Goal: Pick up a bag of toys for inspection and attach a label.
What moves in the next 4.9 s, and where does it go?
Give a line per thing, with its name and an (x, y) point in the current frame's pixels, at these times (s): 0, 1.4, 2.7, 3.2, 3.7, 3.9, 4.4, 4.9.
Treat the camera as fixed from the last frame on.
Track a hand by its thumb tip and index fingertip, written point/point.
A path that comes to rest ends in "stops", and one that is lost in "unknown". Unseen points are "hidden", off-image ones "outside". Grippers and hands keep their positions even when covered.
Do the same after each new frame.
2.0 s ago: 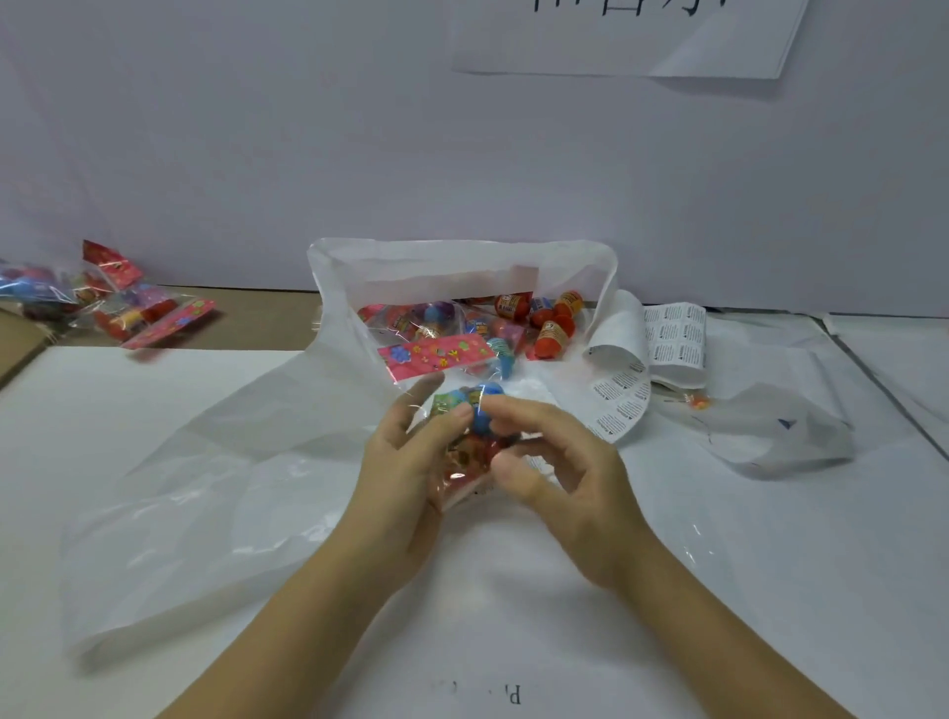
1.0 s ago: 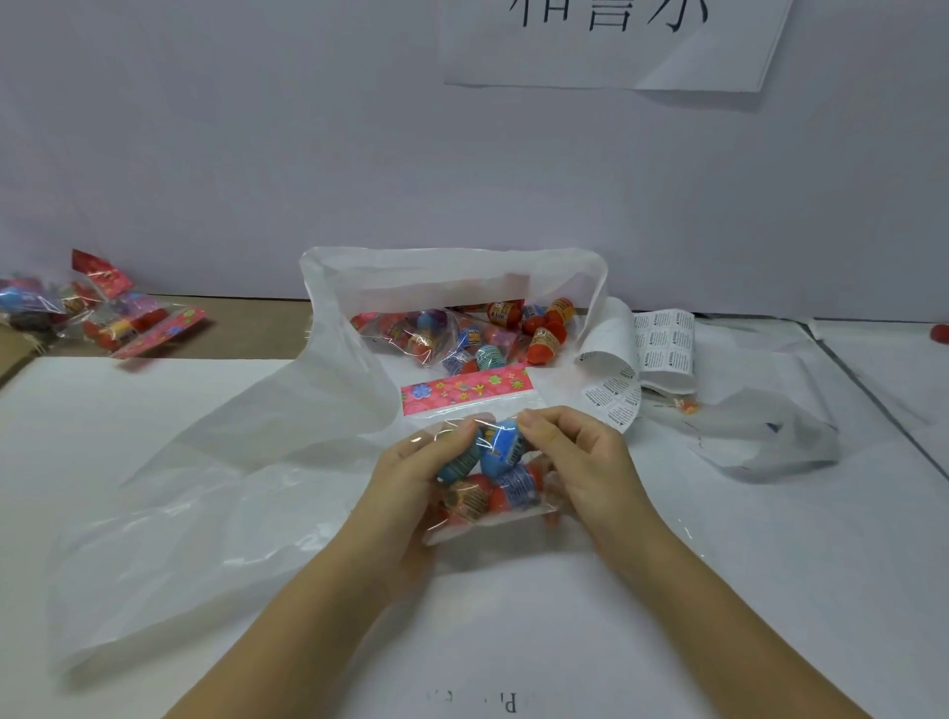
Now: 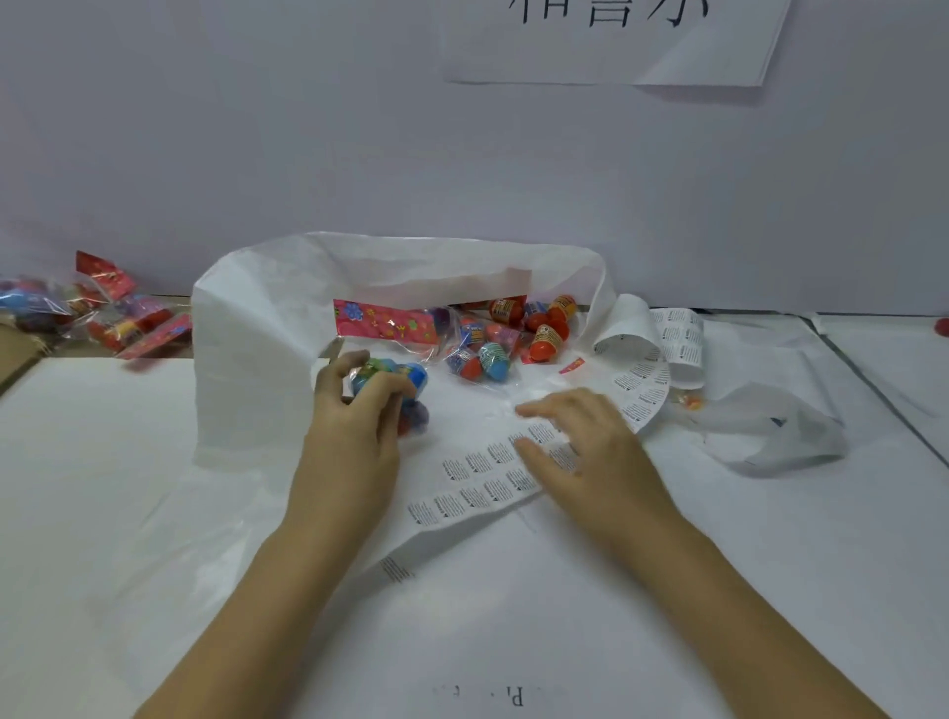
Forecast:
clear bag of blue and orange toy eggs: (385, 371) (450, 372) (454, 369) (462, 375) (374, 335) (370, 335) (450, 346) (450, 346)
long white strip of warning labels: (489, 471) (516, 414) (536, 412) (529, 414) (480, 373) (499, 385) (504, 396) (498, 396)
left hand: (390, 397)/(417, 392) (469, 458)/(451, 351) (502, 473)/(455, 355) (494, 473)/(460, 359) (407, 397)/(365, 317) (415, 385)/(372, 319) (483, 450)/(488, 462) (472, 440)/(476, 426)
right hand: (517, 443)/(515, 410) (475, 456)/(485, 478) (502, 443)/(509, 484) (510, 443)/(505, 487) (424, 509)/(407, 526) (443, 480)/(434, 454) (495, 448)/(484, 428) (486, 448)/(535, 426)

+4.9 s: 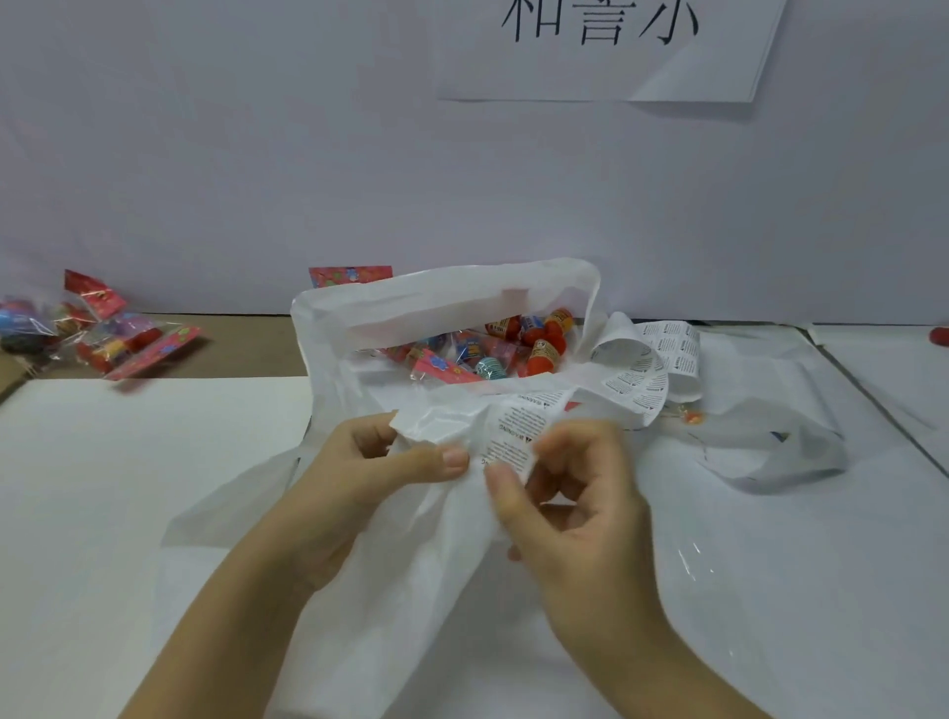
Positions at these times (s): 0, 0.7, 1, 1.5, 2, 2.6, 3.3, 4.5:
long white strip of warning labels: (497, 427) (494, 425) (493, 419) (500, 416) (500, 407) (518, 431) (497, 430) (506, 429)
left hand: (470, 467)/(473, 450) (470, 468)/(482, 453) (468, 440)/(486, 465) (477, 455)/(497, 455) (472, 453)/(493, 429) (493, 477)/(510, 457) (471, 465)/(480, 454) (484, 453)/(507, 463)
right hand: (485, 475)/(535, 452) (499, 448)/(527, 419) (512, 454)/(538, 407) (516, 446)/(551, 383) (482, 465)/(480, 471) (493, 494)/(521, 525) (531, 418)/(523, 436) (488, 456)/(520, 501)

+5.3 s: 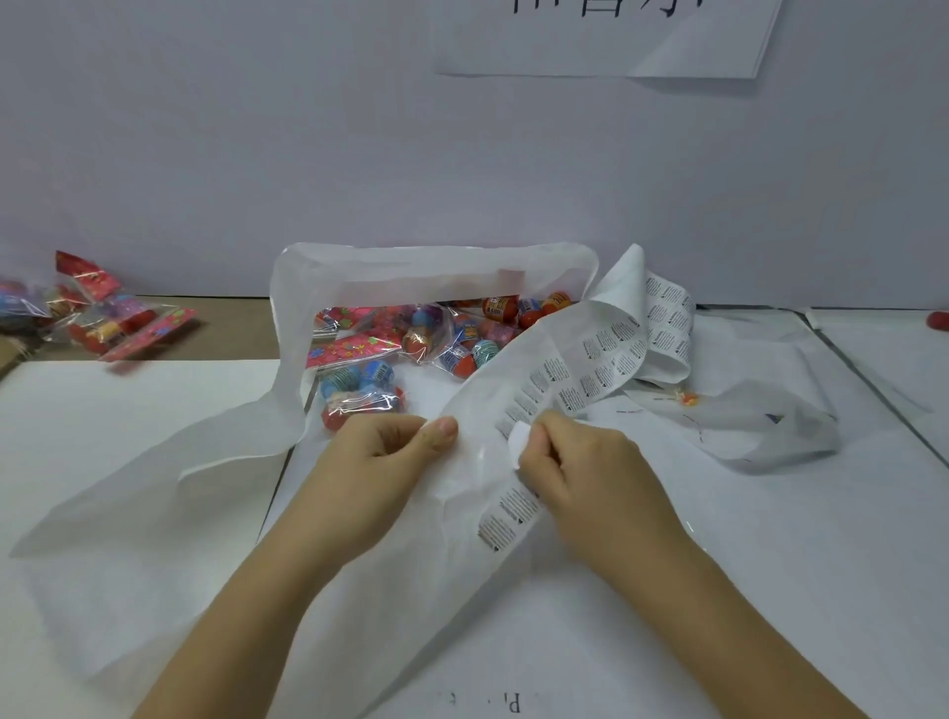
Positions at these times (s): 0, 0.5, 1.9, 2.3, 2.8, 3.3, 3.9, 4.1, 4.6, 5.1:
clear bag of blue and orange toy eggs: (357, 383) (357, 383) (370, 338) (457, 382) (425, 371) (426, 378) (429, 380) (428, 378) (439, 383) (438, 375)
long white strip of warning labels: (489, 437) (486, 505) stops
small white warning label: (519, 442) (516, 444) (556, 338) (580, 332) (512, 407) (507, 414) (505, 422) (506, 422) (509, 435) (512, 422)
left hand: (459, 409)/(466, 456) (498, 459)/(481, 446) (386, 381)/(316, 318) (465, 419)/(437, 357) (483, 440)/(450, 373) (495, 438)/(450, 371) (510, 441)/(461, 375) (526, 443)/(466, 371) (534, 459)/(475, 372) (500, 430)/(472, 374)
right hand: (528, 429)/(557, 466) (532, 436)/(542, 488) (471, 442)/(547, 348) (523, 417)/(571, 338) (514, 421)/(517, 428) (514, 423)/(509, 426) (518, 412)/(517, 430) (528, 410)/(525, 427) (517, 417)/(506, 402) (530, 401)/(514, 408)

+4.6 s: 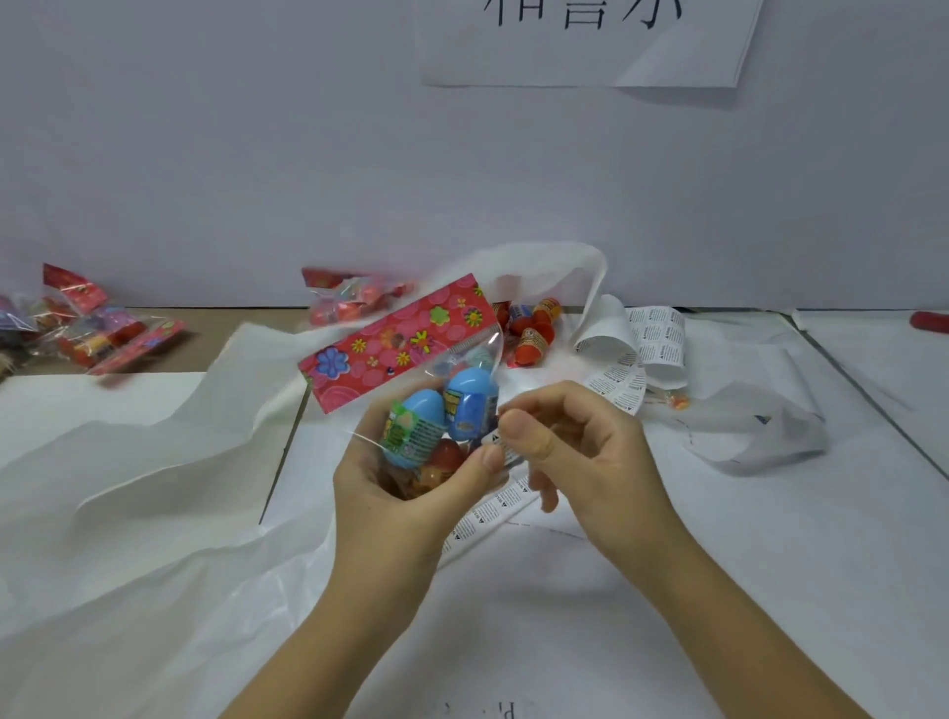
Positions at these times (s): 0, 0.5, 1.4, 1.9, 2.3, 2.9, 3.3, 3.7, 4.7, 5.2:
clear bag of blue and orange toy eggs: (427, 393) (427, 385) (419, 406) (470, 396) (439, 386) (429, 376) (413, 386) (413, 386) (585, 370) hidden
small white warning label: (498, 443) (501, 429) (486, 411) hidden hidden hidden hidden hidden (659, 414) hidden
left hand: (523, 466)/(464, 381) (489, 438)/(461, 383) (375, 375)/(404, 364) (447, 397)/(507, 402) (435, 411)/(429, 361) (419, 401)/(422, 359) (376, 381)/(403, 362) (371, 381)/(381, 351) unknown
right hand: (506, 425)/(495, 410) (518, 409)/(503, 416) (542, 395)/(524, 409) (444, 529)/(447, 490) (522, 404)/(516, 452) (505, 420)/(495, 402) (492, 448)/(481, 430) (502, 435)/(494, 435) (646, 387)/(634, 345) unknown

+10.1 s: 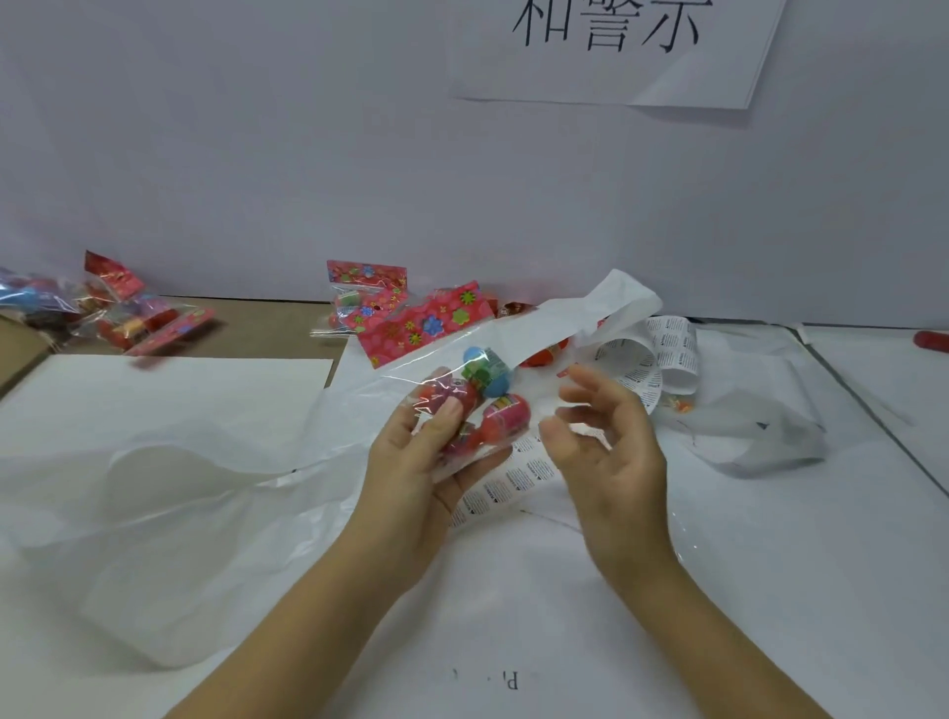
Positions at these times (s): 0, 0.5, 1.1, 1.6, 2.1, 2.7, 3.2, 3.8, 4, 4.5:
long white strip of warning labels: (507, 477) (478, 476) (458, 462) (455, 423) (470, 435) (488, 410) (487, 414) (470, 411) (464, 414) (460, 380)
clear bag of mostly red toy eggs: (452, 378) (556, 378) (566, 391) (586, 413) stops
left hand: (459, 400)/(464, 373) (445, 470)/(429, 430) (427, 491)/(368, 459) (423, 393)/(399, 427) (447, 479)/(431, 478) (473, 473)/(467, 476) (479, 474)/(465, 483) (478, 468)/(462, 476) (468, 469)/(451, 472) (494, 478)/(479, 461)
right hand: (541, 421)/(564, 370) (577, 402)/(572, 383) (598, 396)/(596, 382) (474, 478)/(475, 502) (459, 494)/(441, 493) (438, 492)/(467, 534) (460, 487)/(478, 540) (458, 481)/(472, 523) (477, 486)/(475, 522) (512, 459)/(510, 492)

